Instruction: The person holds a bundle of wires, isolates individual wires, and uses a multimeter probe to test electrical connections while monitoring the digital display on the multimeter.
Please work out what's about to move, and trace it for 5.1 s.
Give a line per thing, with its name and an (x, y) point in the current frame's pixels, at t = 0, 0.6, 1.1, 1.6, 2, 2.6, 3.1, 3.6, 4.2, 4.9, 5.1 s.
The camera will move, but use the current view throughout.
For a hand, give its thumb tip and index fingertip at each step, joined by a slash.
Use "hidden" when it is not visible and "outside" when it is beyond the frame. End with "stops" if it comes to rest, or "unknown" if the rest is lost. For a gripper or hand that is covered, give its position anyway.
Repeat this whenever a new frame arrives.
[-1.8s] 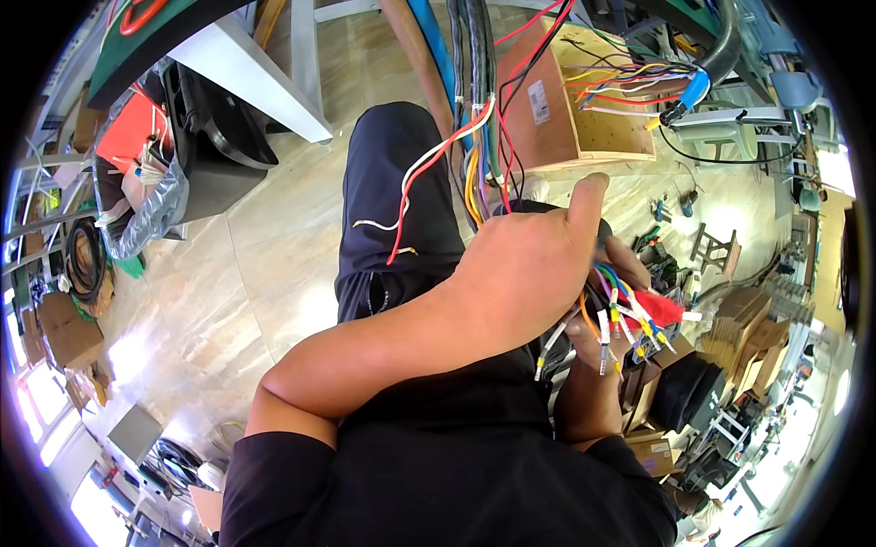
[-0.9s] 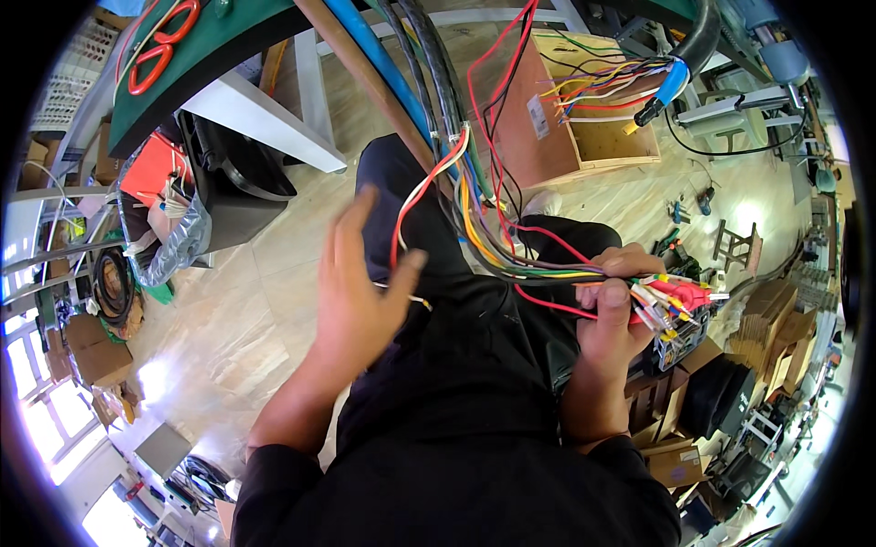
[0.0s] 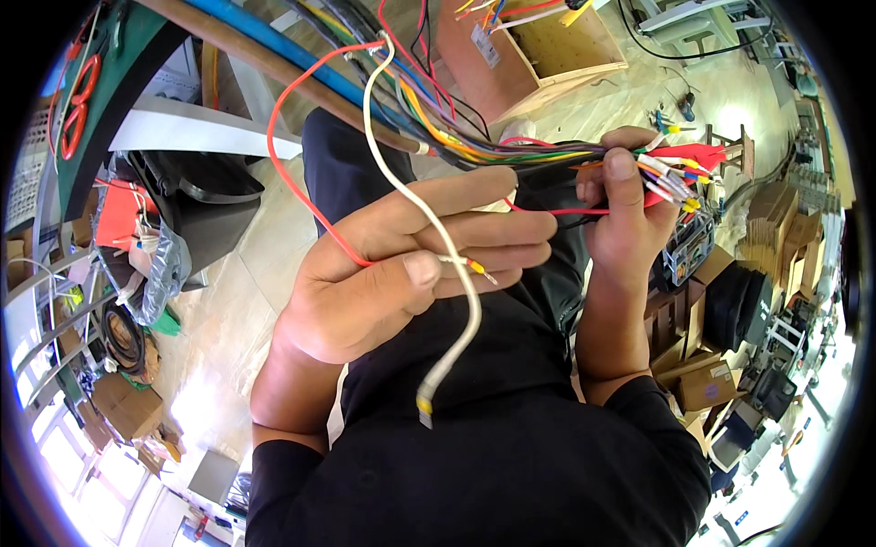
bundle of multicolored wires with labeled ends: (575, 155) (560, 155) (558, 157) (563, 159) (560, 158) (561, 159) (560, 159) (556, 159) (559, 162) (527, 205) (520, 202)
red and white wire pair: (359, 205) (336, 178) (310, 159) (287, 145) (279, 141) (282, 148) (281, 149) (320, 166) (340, 174) (285, 178) (279, 165)
red alligator test clip: (691, 159) (679, 161) (673, 159) (672, 160) (670, 158) (671, 158) (668, 159) (664, 162) (668, 162) (636, 250) (623, 245)
left hand: (435, 256)/(488, 171) (412, 194)/(478, 171) (399, 156)/(437, 142) (387, 163)/(416, 137) (377, 159)/(409, 138) (381, 174)/(408, 142) (383, 177)/(406, 136) (442, 204)/(458, 189) (501, 252)/(498, 265) (478, 227)/(475, 218) (469, 215)/(463, 217)
right hand: (611, 148)/(607, 137) (601, 157)/(599, 141) (594, 158)/(593, 142) (592, 160)/(592, 150) (591, 158)/(594, 147) (590, 158)/(590, 148) (591, 160)/(590, 150) (584, 162)/(587, 150) (586, 165)/(588, 147) (545, 244)/(559, 219) (531, 259)/(545, 223)

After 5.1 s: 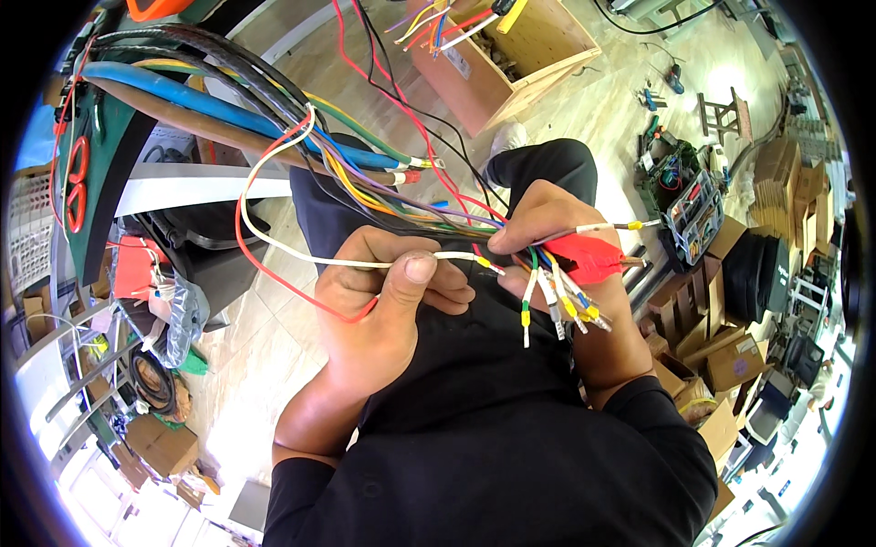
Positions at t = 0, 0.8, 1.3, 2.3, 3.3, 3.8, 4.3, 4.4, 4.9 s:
bundle of multicolored wires with labeled ends: (472, 230) (501, 204) (510, 182) (499, 208) (357, 200) (333, 220) (353, 235) (352, 244) (369, 243)
red and white wire pair: (252, 232) (266, 228) (276, 214) (285, 174) stops
red alligator test clip: (586, 256) (627, 207) (630, 172) (594, 172) (588, 90) (603, 123) (615, 131) (622, 133) (616, 145)
single dark wire with white label and yellow ferrule: (597, 227) hidden hidden hidden (505, 108) (473, 147) (495, 169) (505, 165) (498, 179)
left hand: (418, 254)/(421, 253) (332, 276)/(347, 280) (266, 271)/(262, 262) (491, 216)/(506, 152) (454, 173)/(442, 147) (435, 155)/(424, 168) (461, 182)/(442, 179) (457, 185)/(443, 168) (475, 195)/(467, 180)
right hand: (494, 282)/(498, 247) (525, 225)/(536, 203) (551, 182)/(547, 169) (496, 246)/(506, 184) (510, 122)/(501, 130) (545, 150)/(511, 145) (531, 159)/(522, 149) (537, 157)/(530, 147) (528, 176)/(512, 154)

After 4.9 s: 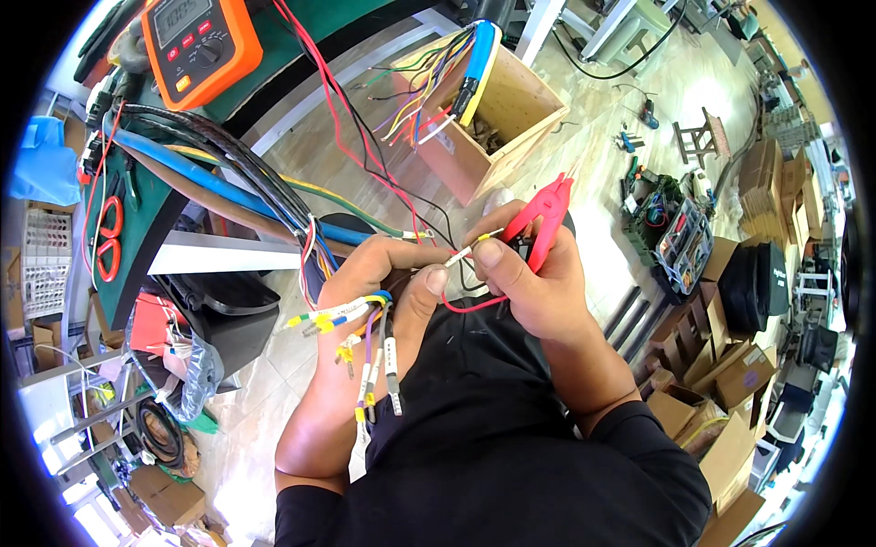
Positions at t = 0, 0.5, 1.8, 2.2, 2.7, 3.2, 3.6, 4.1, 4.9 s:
bundle of multicolored wires with labeled ends: (370, 308) (343, 310) (352, 315) (349, 318) (337, 319) (339, 323) (334, 349) (325, 278) (404, 95)
red alligator test clip: (547, 215) (488, 271) (488, 265) (487, 264) (493, 255) (491, 257) (493, 240) (492, 246) (491, 236)
single dark wire with white label and yellow ferrule: (458, 256) (426, 251) (430, 256) (435, 258) (448, 246) (446, 249) (462, 224) (467, 226) (472, 194)
left hand: (441, 270)/(437, 259) (407, 261)/(403, 260) (412, 268)/(405, 266) (405, 268)/(409, 263) (375, 265)/(397, 251) (386, 268)/(401, 251) (370, 288)/(393, 259) (355, 228)/(389, 215) (418, 93)/(416, 97)
right hand: (480, 251)/(470, 234) (463, 334)/(461, 279) (456, 304)/(466, 267) (454, 315)/(464, 264) (465, 295)/(470, 262) (465, 294)/(471, 266) (476, 259)/(488, 257) (474, 273)/(487, 265) (471, 264)/(478, 257)

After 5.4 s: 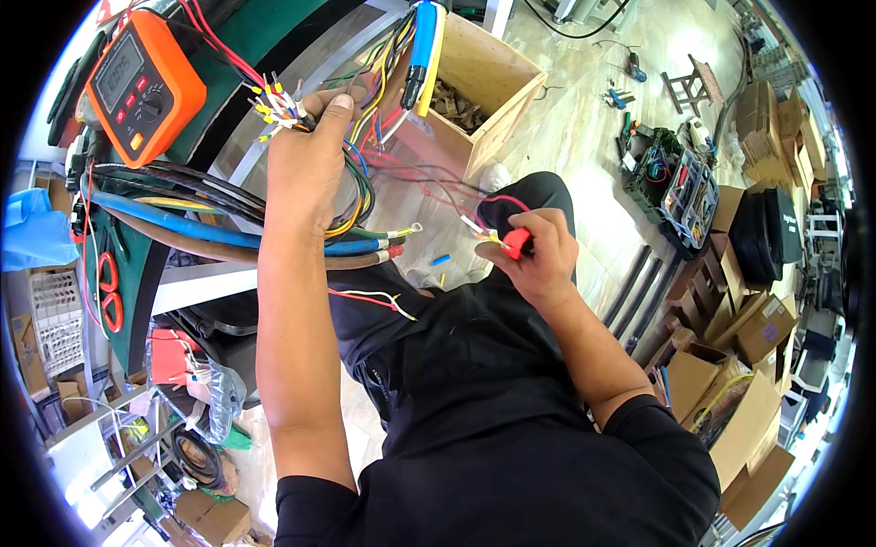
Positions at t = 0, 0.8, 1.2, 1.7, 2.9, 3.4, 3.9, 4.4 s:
bundle of multicolored wires with labeled ends: (312, 130) (328, 147) (317, 135) (313, 138) (334, 145) stops
red alligator test clip: (516, 243) (516, 236) (475, 238) (468, 255) hidden hidden hidden hidden
black alligator test clip: hidden hidden hidden hidden (522, 281) (490, 193) (442, 148) (431, 147)
single dark wire with white label and yellow ferrule: (471, 224) (481, 214) (433, 207) (400, 233) hidden hidden hidden hidden
left hand: (348, 99)/(356, 98) (375, 121)/(383, 115) (342, 101)/(365, 117) (346, 108)/(366, 117) (376, 111)/(388, 138) (375, 107)/(394, 130) (381, 109)/(398, 122) (381, 109)/(401, 124)
right hand: (478, 249)/(512, 219) (477, 253)/(502, 224) (463, 263)/(485, 239) (458, 284)/(481, 259) (520, 290)/(527, 266) (479, 214)/(492, 174) (435, 173)/(447, 125) (425, 176)/(440, 130)

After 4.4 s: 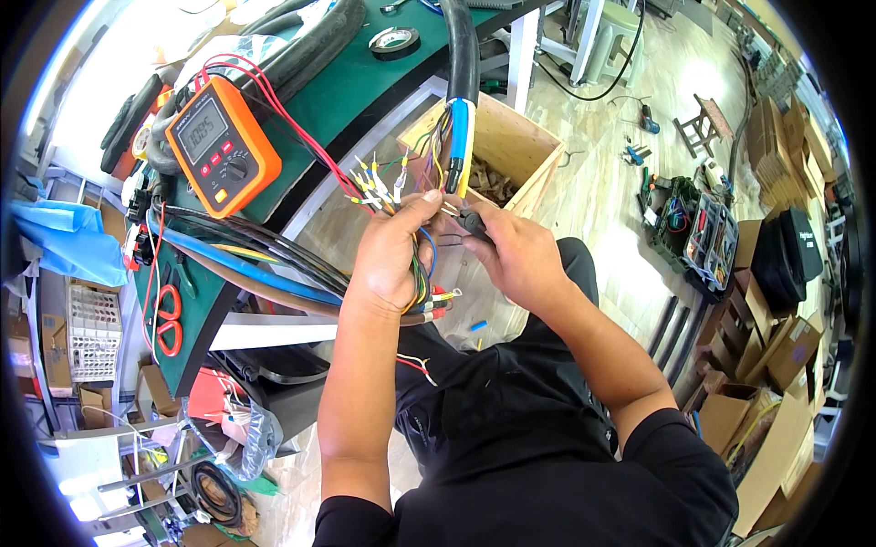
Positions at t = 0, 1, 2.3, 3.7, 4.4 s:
bundle of multicolored wires with labeled ends: (397, 216) (426, 238) (453, 226) stops
black alligator test clip: (471, 223) (479, 234) (476, 238) (470, 235) (479, 239)
left hand: (432, 192)/(447, 204) (461, 231)/(458, 216) (471, 222)/(462, 215) (470, 226)/(462, 225) (476, 227)/(462, 224)
right hand: (466, 246)/(478, 209) (461, 254)/(470, 213) (249, 246)/(224, 198) (255, 239)/(229, 198) (252, 229)/(230, 193)

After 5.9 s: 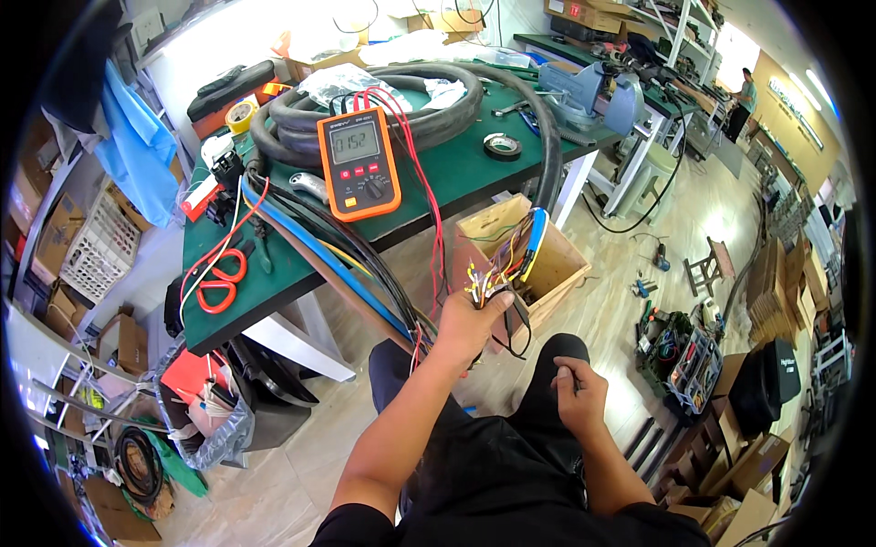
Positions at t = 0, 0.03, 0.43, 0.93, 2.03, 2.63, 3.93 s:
bundle of multicolored wires with labeled ends: (482, 295) (482, 297) (471, 294) (477, 292) (456, 292) (385, 321) (369, 323)
black alligator test clip: (515, 312) (515, 314) (509, 323) (511, 312) (525, 300) (538, 306) (525, 320)
left hand: (511, 295)/(504, 304) (511, 294)/(504, 304) (507, 294)/(501, 294) (521, 288)/(508, 293) (496, 288)/(495, 292) (401, 287)/(423, 289) (378, 282)/(411, 288)
right hand: (560, 368)/(560, 357) (558, 367)/(560, 354) (509, 359)/(536, 315) (501, 352)/(511, 321) (515, 336)/(538, 296) (533, 332)/(550, 303) (522, 343)/(534, 320)

